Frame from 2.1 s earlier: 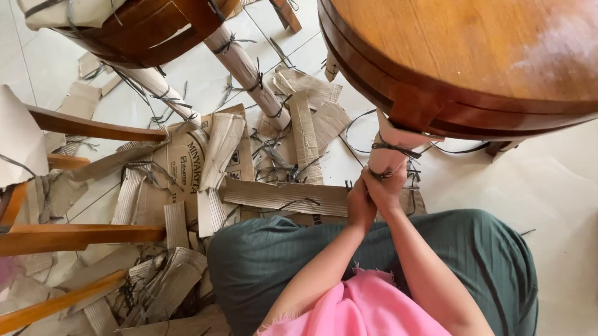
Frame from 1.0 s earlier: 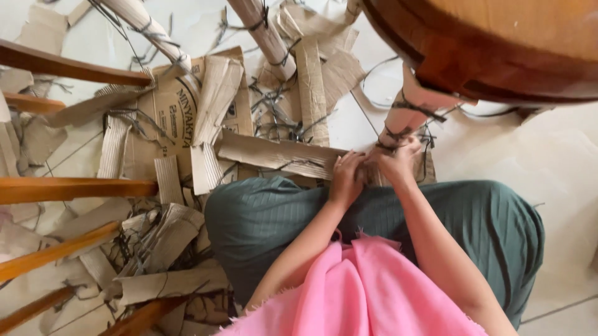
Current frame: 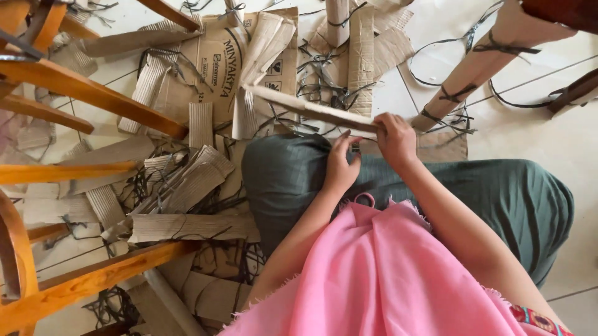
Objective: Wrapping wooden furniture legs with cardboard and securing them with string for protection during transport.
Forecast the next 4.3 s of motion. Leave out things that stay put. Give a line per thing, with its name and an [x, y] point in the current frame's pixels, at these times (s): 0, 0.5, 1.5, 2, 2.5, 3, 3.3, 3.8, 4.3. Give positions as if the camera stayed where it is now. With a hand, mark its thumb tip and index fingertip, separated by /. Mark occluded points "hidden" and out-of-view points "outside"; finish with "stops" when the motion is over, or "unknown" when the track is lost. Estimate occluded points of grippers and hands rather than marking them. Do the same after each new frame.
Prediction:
long corrugated cardboard strip: [313, 110] [301, 111] [243, 120] [214, 130] [200, 103] [273, 84] [269, 84] [259, 78] [195, 83]
piece of black plastic string: hidden hidden hidden hidden hidden hidden [311, 88] [288, 119] [261, 154]
left hand: [358, 155]/[360, 137] [342, 142]/[328, 124] [251, 145]/[245, 142] [238, 148]/[227, 146] [251, 130]/[249, 129] [291, 133]/[278, 118] [303, 138]/[282, 122] [295, 116]/[285, 118] [207, 108]/[190, 113]
right hand: [376, 124]/[376, 122] [351, 109]/[347, 106] [241, 131]/[230, 106] [266, 139]/[257, 112] [259, 137]/[247, 110] [299, 87]/[309, 68] [305, 134]/[317, 96] [297, 126]/[301, 114] [214, 122]/[214, 114]

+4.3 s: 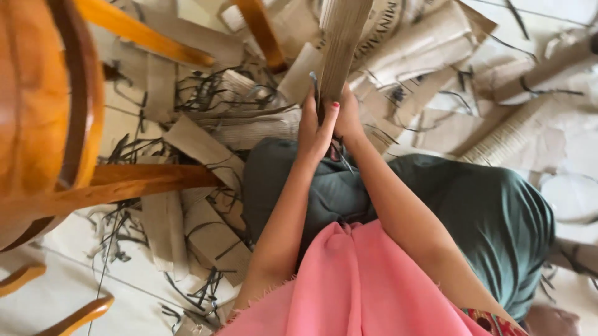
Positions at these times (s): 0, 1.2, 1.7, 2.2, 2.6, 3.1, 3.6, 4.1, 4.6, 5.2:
long corrugated cardboard strip: [341, 47] [285, 62] [294, 56] [294, 58] [294, 56] [296, 66] stops
flared corrugated cardboard strip: [206, 149] [206, 149] [206, 149] [206, 149] [206, 149] [206, 149] [220, 136] [223, 111] [235, 64] [217, 157]
piece of black plastic string: [342, 157] [315, 146] hidden hidden hidden hidden hidden hidden hidden hidden
left hand: [341, 95]/[315, 75] [304, 137]/[312, 122] [306, 137]/[318, 132] [291, 140]/[302, 135] [288, 150]/[296, 145] [233, 191]/[228, 185] [232, 197]/[219, 189] [209, 234]/[192, 223] [160, 287]/[126, 263] [239, 213]/[192, 177]
right hand: [325, 94]/[329, 83] [311, 148]/[307, 128] [319, 144]/[322, 132] [306, 120]/[307, 109] [296, 121]/[291, 113] [235, 143]/[224, 139] [247, 176]/[251, 165] [228, 158]/[239, 149] [235, 134]/[251, 138] [235, 184]/[222, 180]

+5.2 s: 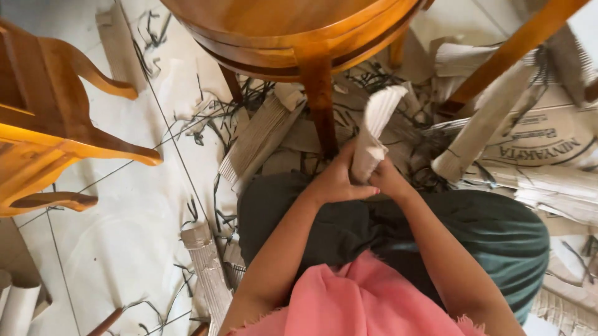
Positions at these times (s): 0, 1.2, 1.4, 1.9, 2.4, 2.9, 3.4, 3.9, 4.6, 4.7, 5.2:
flared corrugated cardboard strip: [374, 135] [327, 95] [333, 92] [310, 80] [320, 77] [362, 102] [407, 83] [414, 128] [412, 141] stops
round honey-colored wooden table: [294, 23] [294, 23] [294, 23] [294, 23] [266, 35] [283, 16] outside [364, 49] [351, 98] stops
left hand: [377, 191]/[367, 135] [340, 110]/[320, 87] [348, 110]/[321, 83] [331, 93]/[313, 82] [327, 112]/[305, 74] [258, 76]/[223, 64] [286, 63]/[257, 45] [309, 123]/[281, 108] [360, 158]/[357, 139] [355, 177]/[353, 159] [352, 189]/[350, 175]
right hand: [362, 166]/[357, 155] [346, 162]/[354, 135] [348, 178]/[355, 151] [322, 161]/[331, 126] [303, 130]/[322, 110] [329, 136]/[342, 122] [365, 130]/[377, 115] [371, 159]/[391, 144] [400, 173]/[422, 162] [397, 198]/[405, 194] [355, 192]/[356, 193]

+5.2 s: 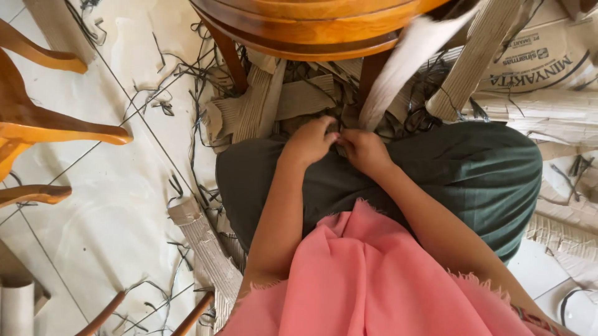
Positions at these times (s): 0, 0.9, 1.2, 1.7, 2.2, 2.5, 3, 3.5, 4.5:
flared corrugated cardboard strip: [397, 70] [397, 70] [397, 70] [456, 55] [445, 66] [416, 62] [384, 73] [389, 65] [329, 101]
piece of black plastic string: [336, 133] [416, 134] [472, 93] [457, 72] [419, 128] [394, 106] [374, 106] [377, 112] [442, 90]
left hand: [336, 135]/[333, 121] [379, 128]/[383, 149] [381, 136]/[387, 130] [385, 136]/[397, 124] [427, 93]/[414, 81] [388, 97]/[379, 89] [365, 97]/[369, 82] [371, 99]/[370, 85] [313, 111]/[310, 99]
right hand: [341, 140]/[341, 141] [393, 114]/[384, 111] [459, 87]/[450, 90] [437, 85]/[438, 93] [398, 111]/[408, 119] [400, 95]/[429, 71] [378, 114]/[391, 87] [379, 128]/[385, 118] [410, 100]/[441, 84]

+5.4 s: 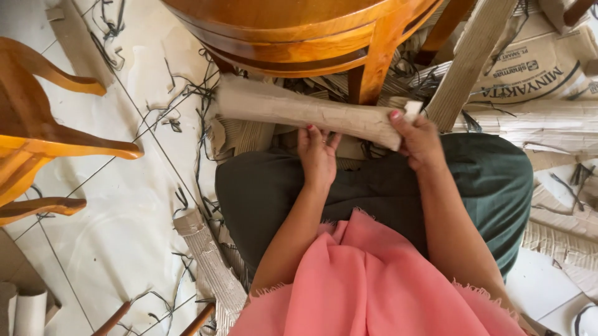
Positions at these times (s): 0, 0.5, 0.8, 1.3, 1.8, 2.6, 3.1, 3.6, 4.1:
flared corrugated cardboard strip: [313, 114] [409, 122] [394, 88] [378, 90] [377, 85] [367, 82] [377, 78] [469, 113] hidden
piece of black plastic string: [431, 86] [433, 70] [429, 64] [428, 69] [448, 45] [418, 89] [438, 98] [372, 110] [366, 117]
left hand: [310, 124]/[308, 113] [379, 133]/[376, 132] [398, 103]/[390, 73] [377, 94]/[348, 75] [363, 79]/[355, 66] [369, 86]/[350, 70] [372, 94]/[368, 90] [383, 109]/[383, 104] [365, 101]/[363, 94]
right hand: [393, 111]/[395, 122] [407, 108]/[473, 111] [399, 107]/[407, 81] [389, 76]/[402, 66] [402, 60]/[427, 44] [390, 86]/[408, 60] [409, 124]/[387, 110] [376, 136]/[370, 157] [366, 153]/[359, 165]

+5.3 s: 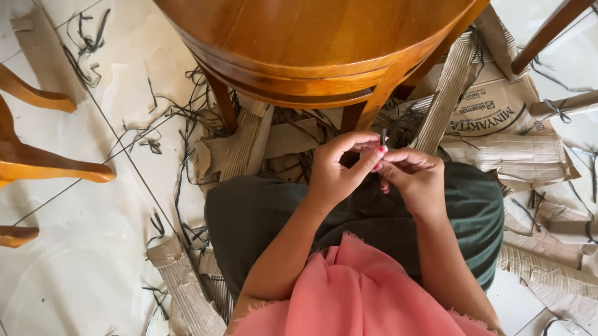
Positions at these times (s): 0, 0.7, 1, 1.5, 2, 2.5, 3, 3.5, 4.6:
piece of black plastic string: [382, 145] [385, 149] [385, 149] [384, 152] [384, 149] [383, 152] [383, 155] [383, 156] [397, 144]
left hand: [384, 150]/[382, 134] [377, 148]/[381, 142] [385, 155]/[384, 140] [381, 151]/[383, 140] [378, 152]/[376, 145] [381, 153]/[380, 149] [377, 152]/[381, 150] [379, 152]/[385, 145] [388, 154]/[383, 137]
right hand: [375, 164]/[381, 159] [381, 159]/[380, 164] [383, 157]/[380, 169] [385, 158]/[377, 173] [386, 158]/[383, 154] [382, 152]/[387, 146] [391, 149]/[392, 151] [385, 151]/[394, 150] [410, 136]/[407, 135]

